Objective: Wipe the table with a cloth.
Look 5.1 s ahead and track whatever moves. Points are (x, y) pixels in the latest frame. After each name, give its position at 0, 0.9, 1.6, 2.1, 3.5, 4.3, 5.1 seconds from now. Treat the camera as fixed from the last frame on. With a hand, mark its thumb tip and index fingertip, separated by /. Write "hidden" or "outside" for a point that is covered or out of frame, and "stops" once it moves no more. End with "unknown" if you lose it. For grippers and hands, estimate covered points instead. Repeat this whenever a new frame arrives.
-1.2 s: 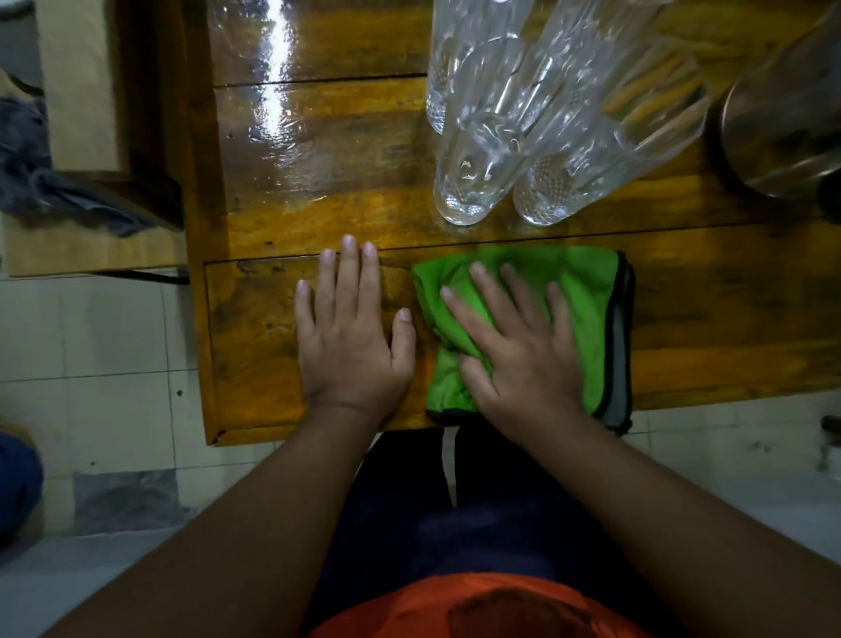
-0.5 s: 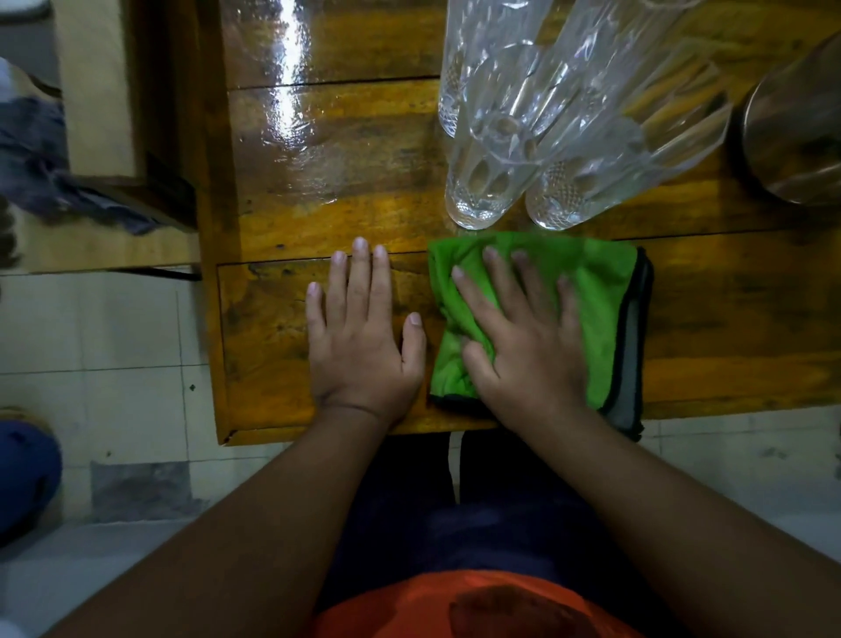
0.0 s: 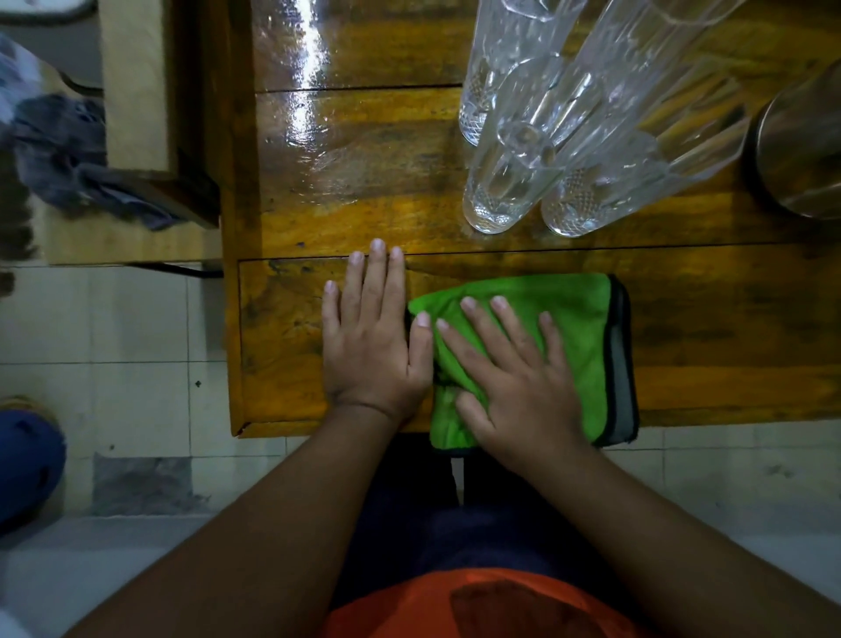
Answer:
green cloth with black trim: (528, 360) (569, 346) (550, 351) (532, 353) (660, 320) (772, 324) (816, 322)
left hand: (417, 310)/(387, 250) (430, 313)/(387, 249) (401, 317)/(360, 253) (378, 321)/(328, 260) (479, 318)/(444, 254) (646, 330)/(619, 261) (660, 326)/(627, 262)
right hand: (460, 387)/(448, 319) (500, 362)/(497, 288) (475, 378)/(476, 304) (462, 375)/(461, 305) (584, 329)/(589, 256) (701, 332)/(707, 259) (738, 321)/(750, 251)

